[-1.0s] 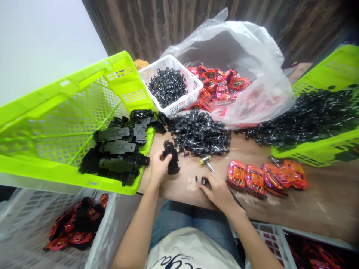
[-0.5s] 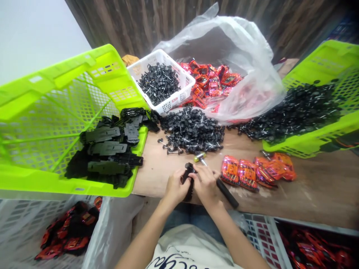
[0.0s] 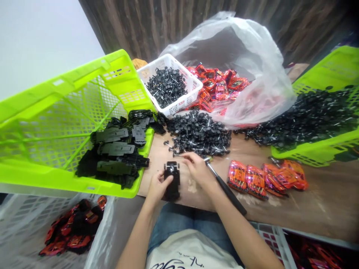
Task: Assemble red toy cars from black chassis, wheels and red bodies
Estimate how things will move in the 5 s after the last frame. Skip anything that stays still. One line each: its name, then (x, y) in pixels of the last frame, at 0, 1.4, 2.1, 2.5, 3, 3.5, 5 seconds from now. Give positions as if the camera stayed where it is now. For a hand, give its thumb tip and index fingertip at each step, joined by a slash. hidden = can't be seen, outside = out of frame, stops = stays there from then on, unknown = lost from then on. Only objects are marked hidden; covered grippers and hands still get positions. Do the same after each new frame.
black car chassis: (172, 181) hidden (168, 166) (179, 172) (194, 175) (198, 175) (190, 181)
red car body: hidden hidden (196, 190) (207, 178) (203, 181) (206, 179) (196, 183)
axle with black wheels: (172, 167) hidden (161, 159) (173, 164) hidden hidden hidden
axle with black wheels: (178, 155) hidden (174, 173) (183, 181) hidden hidden hidden
right hand: (184, 162)/(180, 158) (215, 95)/(217, 93) (212, 193)/(205, 184) (196, 183)/(209, 171) (196, 184)/(205, 173) (202, 184)/(208, 178) (199, 188)/(198, 179)

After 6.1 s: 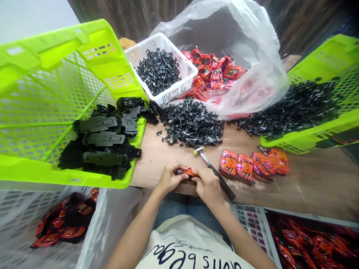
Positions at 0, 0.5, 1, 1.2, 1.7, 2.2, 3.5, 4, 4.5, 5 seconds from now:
black car chassis: (186, 177) (190, 181) (187, 171) (185, 171) (189, 165) (199, 175) hidden hidden hidden hidden
red car body: (187, 172) (182, 174) (187, 179) (186, 178) (190, 160) (198, 171) (246, 175) stops
small hammer with black handle: (215, 173) (215, 173) (221, 176) (215, 199) (207, 176) (205, 155) stops
black car chassis: hidden hidden hidden hidden hidden hidden hidden (126, 122) (189, 167) (190, 166)
axle with black wheels: hidden hidden hidden hidden hidden hidden hidden (188, 174) (197, 159) (193, 157)
left hand: (189, 176)/(187, 172) (192, 173)/(189, 172) (184, 167)/(181, 162) (184, 167)/(181, 162) (187, 165)/(194, 151) (191, 174)/(201, 163) (152, 115)/(150, 117) (139, 122)/(116, 111) (191, 163)/(190, 162) (194, 167)/(194, 167)
right hand: (195, 178)/(191, 175) (201, 163)/(199, 168) (229, 196)/(224, 193) (227, 220)/(221, 218) (206, 178)/(207, 166) (205, 173)/(201, 164) unknown

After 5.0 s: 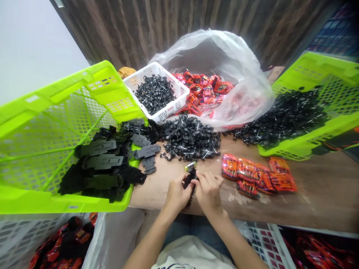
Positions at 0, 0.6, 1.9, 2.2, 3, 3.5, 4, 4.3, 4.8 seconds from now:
black car chassis: (189, 182) (162, 183) (175, 173) (172, 169) (162, 173) (155, 176) (158, 182) (173, 188) (176, 190)
red car body: hidden hidden hidden hidden hidden (187, 169) (179, 184) (186, 186) (186, 189)
axle with black wheels: (191, 173) (163, 170) (166, 168) (166, 166) (155, 167) (147, 168) (150, 174) (170, 180) hidden
axle with black wheels: hidden (180, 153) (183, 176) hidden hidden (160, 182) (163, 191) hidden hidden
left hand: (193, 183)/(193, 183) (168, 178)/(164, 175) (175, 168)/(170, 165) (177, 169)/(171, 168) unknown
right hand: (195, 178)/(194, 173) (176, 158)/(176, 148) (195, 127)/(192, 127) unknown

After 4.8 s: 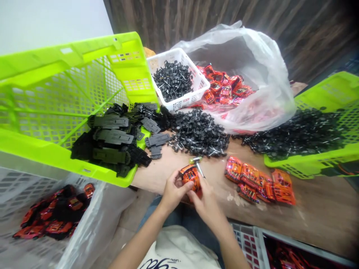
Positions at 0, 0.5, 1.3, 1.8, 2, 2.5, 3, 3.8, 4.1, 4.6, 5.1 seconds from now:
small hammer with black handle: (200, 170) (200, 170) (200, 170) (200, 170) (200, 170) (200, 170) (200, 170) (229, 198) (225, 194) (219, 189) (219, 189)
black car chassis: (182, 178) (183, 186) (180, 186) (181, 186) (179, 185) (179, 187) (180, 187) (185, 179) (201, 183) (204, 188) (181, 183)
red car body: (191, 179) (184, 180) (184, 183) (181, 180) (180, 180) (180, 182) (179, 181) (184, 188) (205, 175) (205, 181) (183, 177)
left hand: (193, 183)/(190, 170) (185, 186)/(181, 173) (183, 179)/(181, 177) (180, 188)/(179, 173) (182, 186)/(181, 180) (182, 187)/(179, 182) (185, 182)/(182, 181) (183, 174)/(181, 168) (198, 183)/(208, 166) (196, 186)/(203, 171) (181, 183)/(182, 173)
right hand: (193, 186)/(196, 171) (187, 187)/(188, 174) (190, 189)/(189, 186) (190, 186)/(187, 178) (189, 186)/(185, 185) (188, 187)/(185, 187) (193, 172)/(190, 178) (228, 213)/(223, 216) (207, 182)/(207, 166) (210, 186)/(210, 177) (192, 183)/(191, 182)

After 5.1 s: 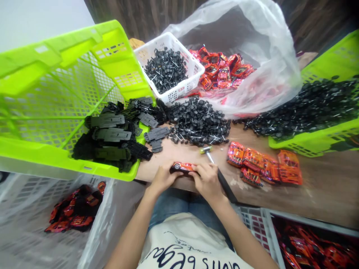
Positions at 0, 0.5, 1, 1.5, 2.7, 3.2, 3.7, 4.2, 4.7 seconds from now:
black car chassis: (182, 173) (188, 176) (212, 178) hidden hidden hidden hidden hidden hidden
red car body: (183, 167) (188, 171) (212, 173) (227, 176) hidden hidden hidden hidden hidden
black car chassis: hidden hidden hidden hidden (160, 128) (150, 120) (181, 155) (189, 163) (183, 165)
axle with black wheels: hidden hidden hidden hidden hidden (254, 121) (197, 166) (192, 155) (188, 158)
left hand: (182, 173)/(182, 163) (186, 175)/(188, 166) (207, 175)/(213, 170) (218, 174)/(230, 167) (164, 133)/(161, 124) (151, 122)/(149, 122) (185, 151)/(185, 151) (192, 165)/(191, 164) (186, 168)/(185, 168)
right hand: (192, 171)/(191, 171) (198, 174)/(192, 168) (209, 178)/(212, 174) (237, 178)/(234, 171) (261, 136)/(261, 135) (248, 126)/(251, 123) (200, 166)/(202, 163) (193, 162)/(196, 155) (189, 163)/(185, 151)

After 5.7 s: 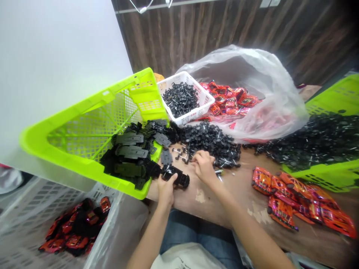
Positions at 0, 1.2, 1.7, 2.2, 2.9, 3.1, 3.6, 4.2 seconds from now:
black car chassis: (176, 176) (190, 183) (181, 171) (191, 184) (185, 184) (195, 189) (204, 182) (204, 181)
red car body: hidden hidden hidden hidden (208, 195) (216, 192) (207, 201) (224, 186)
axle with black wheels: (168, 172) (182, 177) (183, 177) (183, 177) (180, 175) (191, 179) (204, 177) (200, 173)
axle with black wheels: (192, 159) (198, 189) (198, 189) (198, 190) (190, 193) (199, 198) (203, 193) (209, 188)
left hand: (177, 173)/(171, 169) (192, 181)/(180, 177) (185, 155)/(177, 153) (191, 179)/(179, 174) (187, 181)/(177, 171) (195, 186)/(189, 174) (207, 186)/(202, 176) (203, 178)/(198, 172)
right hand: (195, 165)/(192, 165) (214, 117)/(216, 115) (198, 115)/(200, 113) (231, 104)/(231, 104) (207, 198)/(214, 191) (207, 194)/(215, 184) (216, 182)/(213, 177) (219, 194)/(221, 178)

